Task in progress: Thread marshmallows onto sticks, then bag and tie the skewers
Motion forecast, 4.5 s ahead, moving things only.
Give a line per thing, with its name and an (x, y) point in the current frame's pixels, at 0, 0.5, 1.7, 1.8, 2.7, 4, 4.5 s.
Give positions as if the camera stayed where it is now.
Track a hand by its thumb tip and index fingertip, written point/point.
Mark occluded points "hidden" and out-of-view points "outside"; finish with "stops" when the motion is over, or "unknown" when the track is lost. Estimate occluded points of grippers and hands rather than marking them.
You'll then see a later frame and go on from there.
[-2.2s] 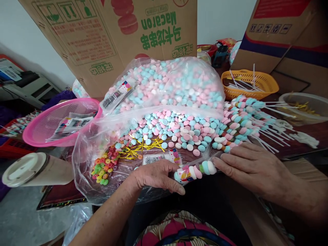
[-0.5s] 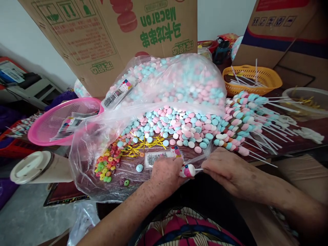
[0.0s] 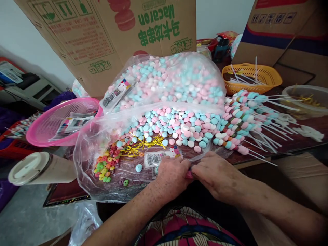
pastel marshmallow skewer: (187, 174) (178, 165) (157, 198) (154, 205) (128, 188) (154, 179) (152, 178)
clear printed candy sleeve: (189, 174) (181, 164) (157, 190) (154, 202) (129, 184) (155, 176) (152, 176)
right hand: (200, 173)/(203, 181) (194, 160)/(199, 170) (167, 161)/(164, 165) (168, 174)/(155, 171) (161, 142)/(163, 146) (155, 160)/(148, 149) (159, 161)/(156, 148)

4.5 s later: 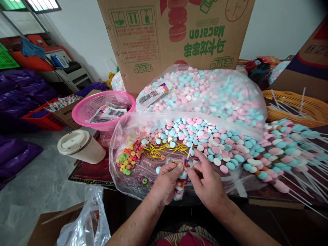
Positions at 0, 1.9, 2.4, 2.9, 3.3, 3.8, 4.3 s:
pastel marshmallow skewer: (180, 183) (194, 154) hidden hidden hidden hidden hidden
clear printed candy sleeve: (181, 181) (194, 159) hidden hidden hidden hidden hidden
clear printed candy sleeve: hidden hidden (195, 165) (197, 164) (204, 164) (211, 180) (228, 180)
left hand: (185, 164)/(185, 173) (197, 171)/(197, 170) (194, 165)/(189, 158) (193, 161)/(187, 159) (199, 165)/(202, 169) (213, 186)/(210, 192) (222, 187)/(213, 194)
right hand: (190, 168)/(187, 154) (201, 174)/(205, 195) unknown

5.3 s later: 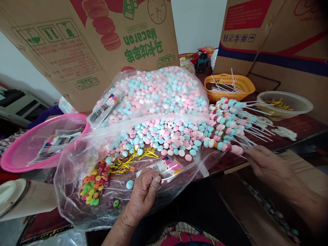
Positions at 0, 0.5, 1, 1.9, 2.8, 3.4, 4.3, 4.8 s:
marshmallow skewer with blue tip: (223, 146) (207, 167) (206, 166) (193, 176) (179, 183) (156, 211) (140, 235) (130, 186)
clear printed candy sleeve: (168, 172) (171, 174) (174, 173) (183, 178) (182, 182) (157, 208) (138, 234) (126, 190)
left hand: (158, 177)/(161, 182) (159, 178)/(162, 185) (161, 176)/(163, 182) (180, 189)/(176, 175) (190, 199)/(187, 177) (169, 180)/(167, 195) (158, 212)/(153, 223) (129, 194)/(133, 194)
right hand: (242, 156)/(237, 156) (239, 169)/(228, 168) (242, 167)/(227, 169) unknown

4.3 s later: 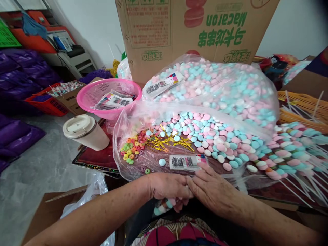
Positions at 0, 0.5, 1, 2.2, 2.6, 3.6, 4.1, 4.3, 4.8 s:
marshmallow skewer with blue tip: (168, 204) (170, 161) (184, 173) (194, 190) (200, 190) (198, 160) (209, 163) (214, 161) (267, 181)
clear printed candy sleeve: (170, 203) (169, 162) (184, 171) (195, 188) (200, 188) (199, 162) (208, 165) (213, 163) (267, 184)
gold twist tie: hidden hidden (209, 147) (201, 169) (208, 168) (203, 178) (207, 175) (209, 173) hidden
left hand: (193, 196)/(189, 202) (174, 167)/(175, 169) (193, 158)/(188, 160) (208, 171)/(201, 160) (216, 169)/(208, 168) (181, 126)/(201, 137) (203, 163)/(213, 182) (212, 167)/(226, 179) (240, 196)/(234, 200)
right hand: (195, 190)/(187, 187) (192, 144)/(191, 150) (215, 147)/(209, 148) (204, 171)/(208, 183) (209, 168)/(205, 169) (215, 175)/(207, 177) (212, 164)/(215, 173) (211, 175)/(209, 182) (270, 196)/(263, 189)

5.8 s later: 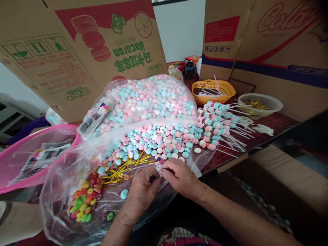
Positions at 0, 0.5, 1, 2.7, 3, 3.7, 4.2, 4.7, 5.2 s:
pink and white marshmallow skewer: (206, 144) (206, 144) (206, 144) (193, 179) (189, 180) (185, 190) (187, 183) (184, 187) (178, 181)
clear printed candy sleeve: (159, 166) (176, 175) (180, 176) (173, 182) (173, 182) (174, 195) (176, 190) (177, 189) (168, 183)
left hand: (162, 179)/(162, 180) (172, 180)/(172, 179) (181, 181)/(180, 186) (168, 182)/(167, 186) (166, 181)/(167, 185) (188, 214)/(175, 203) (187, 199)/(176, 188) (178, 190)/(177, 185) (178, 205)/(174, 166)
right hand: (163, 172)/(163, 175) (175, 172)/(182, 182) (182, 170)/(190, 182) (220, 178)/(211, 182) (215, 176)/(208, 178) (212, 180)/(203, 183) (211, 174)/(203, 177) (209, 186)/(204, 192) (201, 178)/(197, 184)

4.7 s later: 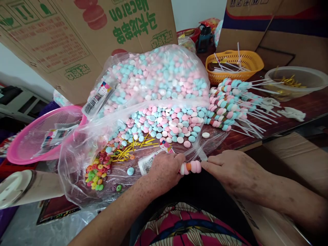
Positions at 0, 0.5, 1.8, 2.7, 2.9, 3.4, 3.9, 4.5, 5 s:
pink and white marshmallow skewer: (187, 168) (180, 163) (177, 174) (168, 166) (160, 170) (155, 174) (156, 173) (159, 174) (160, 178)
clear printed candy sleeve: (179, 169) (171, 164) (171, 172) (174, 165) (167, 168) (158, 172) (161, 170) (164, 171) (164, 175)
left hand: (181, 170)/(180, 166) (180, 184)/(177, 148) (180, 195)/(171, 178) (174, 173)/(167, 166) (172, 177)/(164, 168) (166, 177)/(155, 168) (174, 185)/(160, 171) (185, 192)/(168, 176) (166, 188)/(163, 180)
right hand: (214, 169)/(208, 174) (206, 161)/(201, 166) (207, 171)/(200, 176) (188, 166)/(185, 171) (190, 165)/(190, 172) (192, 169)/(194, 177) (189, 169)/(187, 176) (189, 166)/(188, 173) (200, 167)/(196, 174)

